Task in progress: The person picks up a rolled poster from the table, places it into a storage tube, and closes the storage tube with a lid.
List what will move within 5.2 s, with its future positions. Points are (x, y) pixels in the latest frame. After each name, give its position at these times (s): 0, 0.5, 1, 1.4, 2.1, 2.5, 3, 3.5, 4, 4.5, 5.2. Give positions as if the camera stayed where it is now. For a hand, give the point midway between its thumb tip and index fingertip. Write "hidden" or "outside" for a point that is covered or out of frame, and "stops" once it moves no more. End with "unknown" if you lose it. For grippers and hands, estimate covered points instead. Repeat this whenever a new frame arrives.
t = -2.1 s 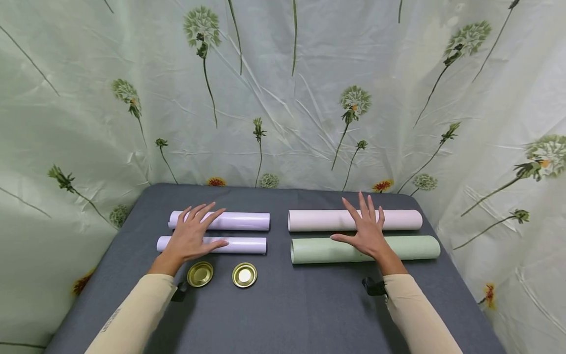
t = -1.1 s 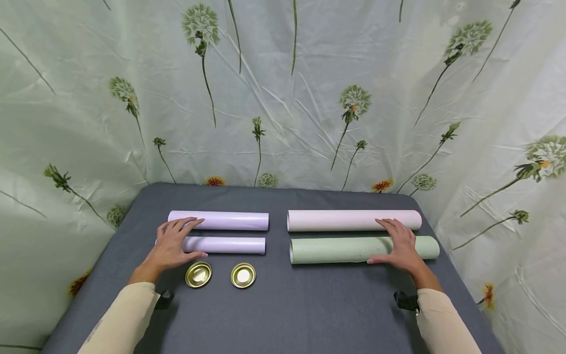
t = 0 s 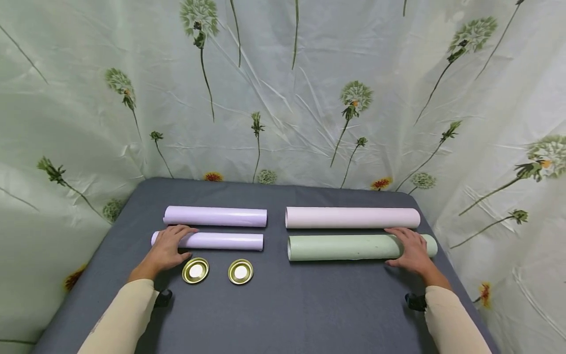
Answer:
rolled lavender poster: (209, 240) (208, 240) (208, 240) (209, 240) (205, 239) (204, 235) (202, 234) (200, 234) (201, 229) (202, 228) (210, 226)
pale green storage tube: (362, 247) (362, 247) (361, 246) (361, 246) (362, 247) (362, 247) (363, 247) (361, 244) (362, 235) (361, 228) (360, 228)
left hand: (190, 243) (191, 243) (192, 242) (191, 242) (188, 241) (185, 238) (183, 236) (182, 236) (183, 232) (183, 230) (189, 228)

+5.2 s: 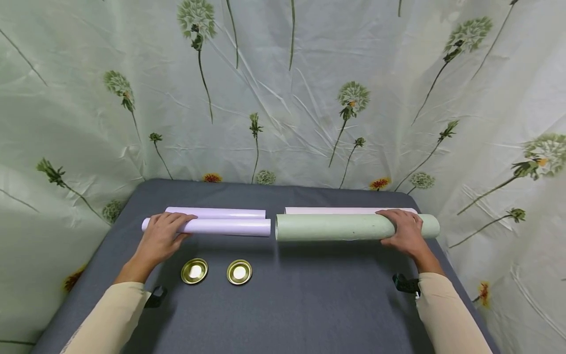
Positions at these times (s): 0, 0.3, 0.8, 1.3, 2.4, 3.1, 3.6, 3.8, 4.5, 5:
rolled lavender poster: (208, 226) (209, 226) (212, 226) (216, 225) (223, 225) (228, 226) (236, 226) (238, 227) (246, 226) (249, 227)
left hand: (188, 228) (190, 228) (193, 227) (197, 226) (204, 227) (210, 228) (218, 229) (221, 229) (230, 229) (235, 229)

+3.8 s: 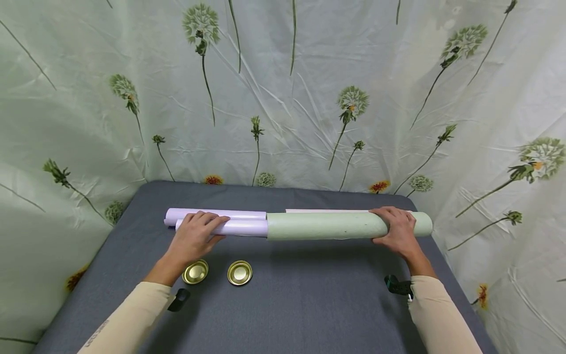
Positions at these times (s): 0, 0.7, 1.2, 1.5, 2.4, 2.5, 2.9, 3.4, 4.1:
rolled lavender poster: (240, 227) (247, 227) (250, 227) stops
left hand: (222, 230) (231, 229) (237, 230) (240, 229) (247, 230) (248, 230) (251, 230) stops

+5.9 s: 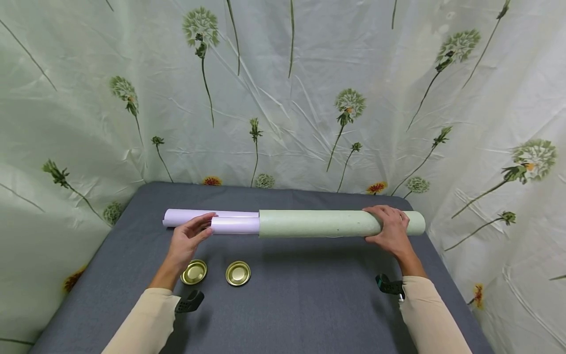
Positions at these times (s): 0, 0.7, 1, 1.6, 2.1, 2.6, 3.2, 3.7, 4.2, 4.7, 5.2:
rolled lavender poster: (238, 225) (239, 224) (239, 224) (242, 224) (245, 224) (248, 226) (251, 225) (253, 224) hidden hidden hidden
left hand: (210, 223) (210, 221) (212, 221) (221, 222) (228, 222) (236, 224) (243, 224) (250, 224) (251, 225) (247, 224) (236, 239)

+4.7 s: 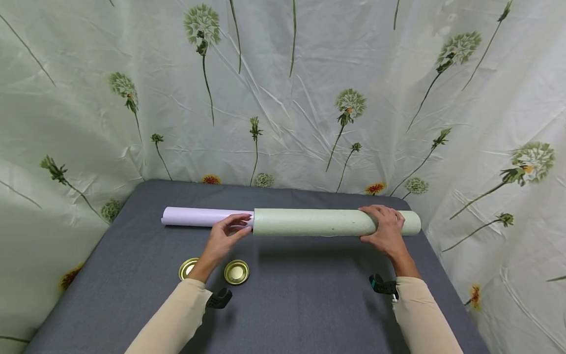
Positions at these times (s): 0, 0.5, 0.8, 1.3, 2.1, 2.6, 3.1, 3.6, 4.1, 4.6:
round gold metal lid: (236, 272) (236, 272) (236, 272) (236, 272) (236, 272) (236, 272) (235, 269) (237, 264) (236, 259) (235, 250)
left hand: (247, 223) (235, 238) (234, 251) (235, 265) (237, 277) (237, 277) (238, 274) (239, 269) (238, 261) (237, 252)

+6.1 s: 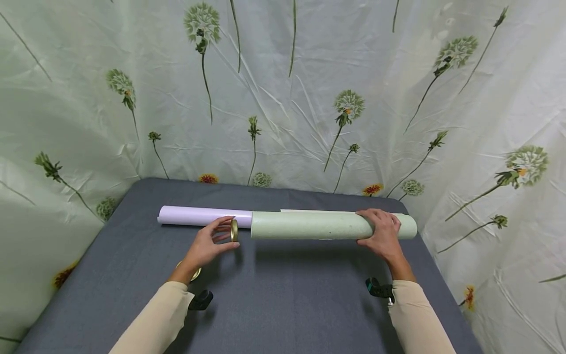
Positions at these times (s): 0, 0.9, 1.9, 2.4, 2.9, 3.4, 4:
round gold metal lid: (234, 231) (240, 225) (245, 227) stops
left hand: (233, 232) (238, 226) (244, 228) stops

